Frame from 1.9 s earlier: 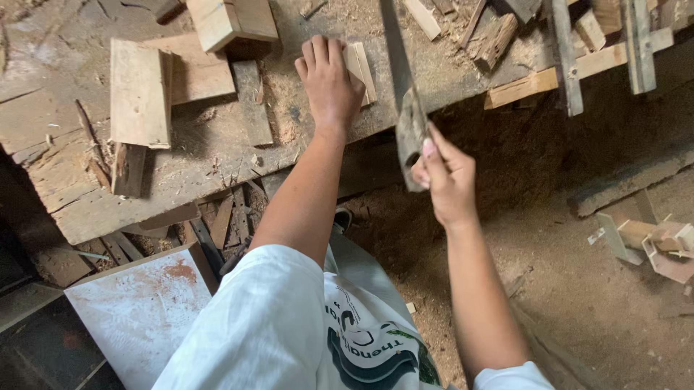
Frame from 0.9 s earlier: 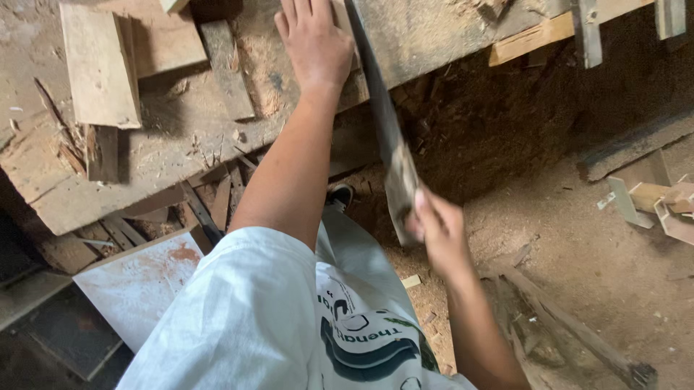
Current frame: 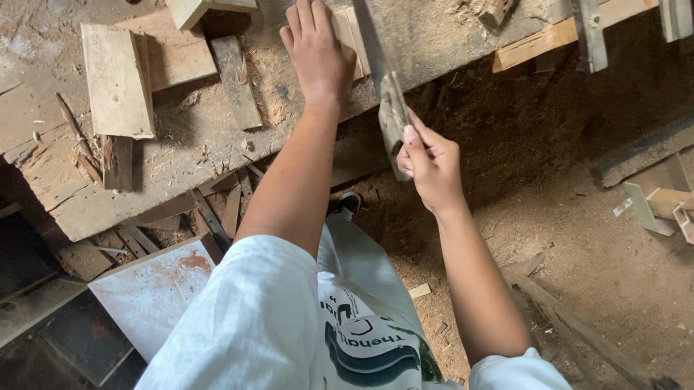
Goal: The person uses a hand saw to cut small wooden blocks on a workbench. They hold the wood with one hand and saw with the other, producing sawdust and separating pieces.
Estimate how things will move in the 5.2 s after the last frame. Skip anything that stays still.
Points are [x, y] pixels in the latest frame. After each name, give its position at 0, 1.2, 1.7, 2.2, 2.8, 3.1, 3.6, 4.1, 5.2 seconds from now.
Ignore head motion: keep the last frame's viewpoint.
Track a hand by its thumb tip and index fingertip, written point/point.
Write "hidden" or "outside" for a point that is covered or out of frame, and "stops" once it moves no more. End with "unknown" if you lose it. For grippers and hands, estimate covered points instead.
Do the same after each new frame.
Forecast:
hand saw with wooden handle: [385, 81] [498, 50] [366, 49] [385, 121] [434, 146] [373, 69] [368, 72] [386, 58] [394, 149]
left hand: [330, 41]/[325, 16] [325, 34]/[322, 17] [328, 38]/[319, 10] [335, 13]/[326, 14] [329, 37]/[329, 8] [332, 39]/[326, 7] [336, 32]/[328, 11] [330, 38]/outside [321, 35]/outside
right hand: [405, 135]/[398, 108] [517, 155]/[521, 102] [382, 110]/[380, 77] [413, 211]/[404, 191] [435, 265]/[430, 246] [389, 142]/[390, 102] [376, 134]/[377, 101] [390, 131]/[394, 89] [408, 244]/[413, 218]

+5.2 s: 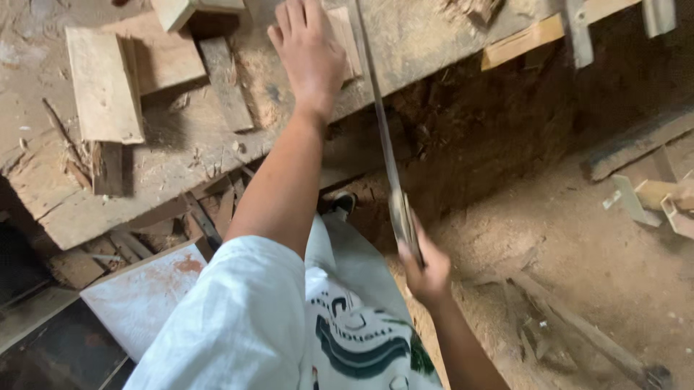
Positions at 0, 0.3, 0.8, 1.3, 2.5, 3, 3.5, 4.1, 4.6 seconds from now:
hand saw with wooden handle: [388, 152] [373, 62] [368, 88] [386, 177] [379, 133] [407, 136] [363, 67] [391, 165] [380, 70]
left hand: [314, 39]/outside [321, 43]/[314, 0] [323, 35]/[316, 8] [318, 34]/[317, 15] [326, 23]/[314, 11] [312, 45]/[311, 10] [322, 41]/[312, 11] [317, 37]/[311, 9] [318, 48]/[312, 12]
right hand: [404, 245]/[407, 219] [386, 118]/[387, 84] [378, 149]/[378, 121] [413, 282]/[415, 256] [404, 219]/[397, 195] [413, 238]/[409, 218] [368, 112]/[366, 81] [417, 265]/[414, 259] [390, 141]/[386, 114]

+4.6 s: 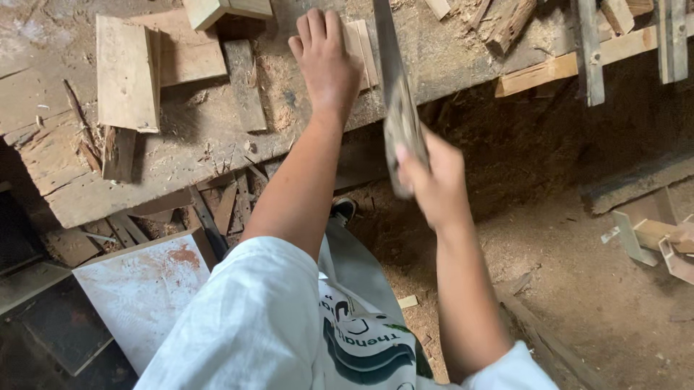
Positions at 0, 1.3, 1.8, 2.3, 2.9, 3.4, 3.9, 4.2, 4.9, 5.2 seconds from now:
hand saw with wooden handle: [395, 81] [381, 113] [397, 184] [377, 57] [372, 64] [388, 168] [404, 150] [378, 80] stops
left hand: [334, 53]/[331, 17] [337, 31]/[332, 23] [331, 39]/[333, 20] [336, 40]/[334, 14] [342, 44]/[331, 14] [328, 48]/[333, 30] [329, 49]/[333, 23] [336, 44]/[330, 20] stops
right hand: [399, 152]/[396, 124] [402, 165]/[393, 187] [425, 283]/[418, 292] [396, 88]/[380, 77] [391, 94]/[380, 117] [409, 259]/[400, 260] [420, 258]/[410, 253] [404, 126]/[393, 151] [401, 111]/[382, 124] [397, 106]/[382, 123]

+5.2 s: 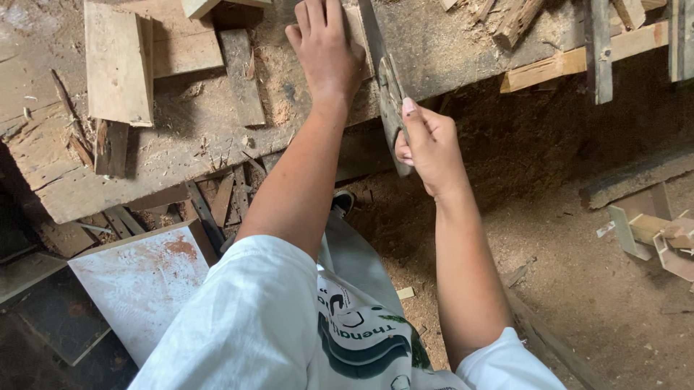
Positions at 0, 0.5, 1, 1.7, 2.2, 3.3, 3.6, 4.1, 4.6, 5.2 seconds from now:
hand saw with wooden handle: [384, 70] [387, 67] [378, 73] [420, 140] [405, 103] [384, 98] [388, 151] [397, 127] [380, 73] [386, 140]
left hand: [340, 34]/outside [339, 34]/outside [341, 27]/outside [328, 29]/outside [335, 26]/[334, 1] [341, 33]/outside [348, 17]/[341, 8] [343, 34]/[340, 1] [343, 25]/outside [348, 9]/outside
right hand: [404, 104]/[388, 121] [414, 97]/[397, 117] [402, 107]/[393, 134] [438, 231]/[427, 216] [431, 173]/[410, 163] [404, 151]/[390, 173] [421, 245]/[406, 257] [428, 221]/[409, 212] [403, 110]/[390, 136] [411, 220]/[396, 232]

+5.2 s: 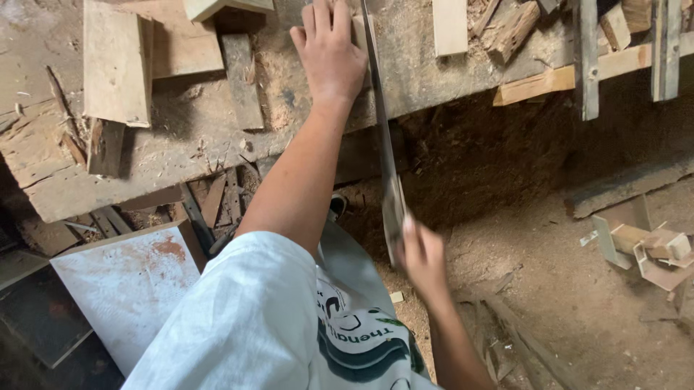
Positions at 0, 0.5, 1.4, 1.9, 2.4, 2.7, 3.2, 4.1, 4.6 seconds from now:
hand saw with wooden handle: [386, 146] [387, 162] [383, 92] [394, 197] [401, 109] [380, 84] [383, 106] [396, 111] [382, 83]
left hand: [353, 19]/[344, 4] [343, 42]/[345, 15] [347, 31]/[341, 4] [348, 26]/[347, 8] [338, 37]/[341, 7] [351, 28]/[337, 1] [342, 24]/[341, 3] [338, 36]/[341, 6] [346, 23]/outside
right hand: [408, 225]/[393, 236] [409, 268]/[397, 282] [403, 147]/[397, 176] [418, 282]/[405, 297] [427, 181]/[409, 201] [402, 133]/[384, 147] [405, 167]/[397, 194] [419, 178]/[398, 194] [401, 121]/[392, 148]

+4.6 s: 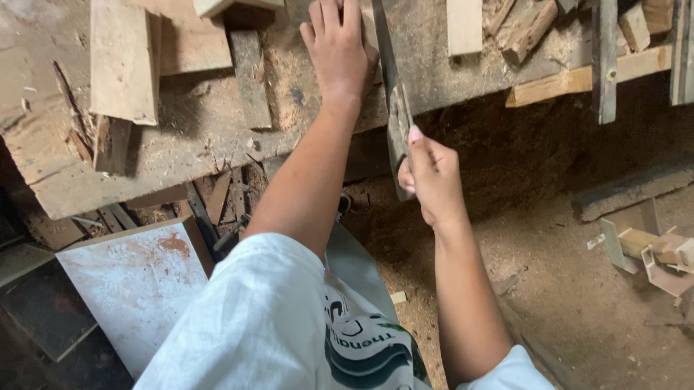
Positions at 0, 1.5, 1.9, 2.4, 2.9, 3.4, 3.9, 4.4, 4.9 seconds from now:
hand saw with wooden handle: [395, 89] [395, 79] [398, 132] [398, 215] [396, 82] [395, 110] [397, 189] [478, 205] [553, 177]
small flat wooden block: [368, 39] [369, 39] [371, 37] [371, 41] [364, 38] [366, 41] [371, 43] [377, 48] [384, 54]
left hand: [358, 24]/outside [359, 25]/outside [367, 15]/outside [348, 37]/[351, 2] [354, 21]/outside [357, 15]/[349, 4] [352, 39]/[354, 5] [367, 50]/[368, 2] [378, 110]/outside
right hand: [413, 128]/[403, 156] [410, 112]/[397, 135] [423, 205]/[413, 224] [420, 303]/[413, 321] [423, 133]/[405, 138] [417, 171]/[406, 196] [426, 276]/[415, 290] [466, 296]/[473, 263] [495, 293]/[510, 247]

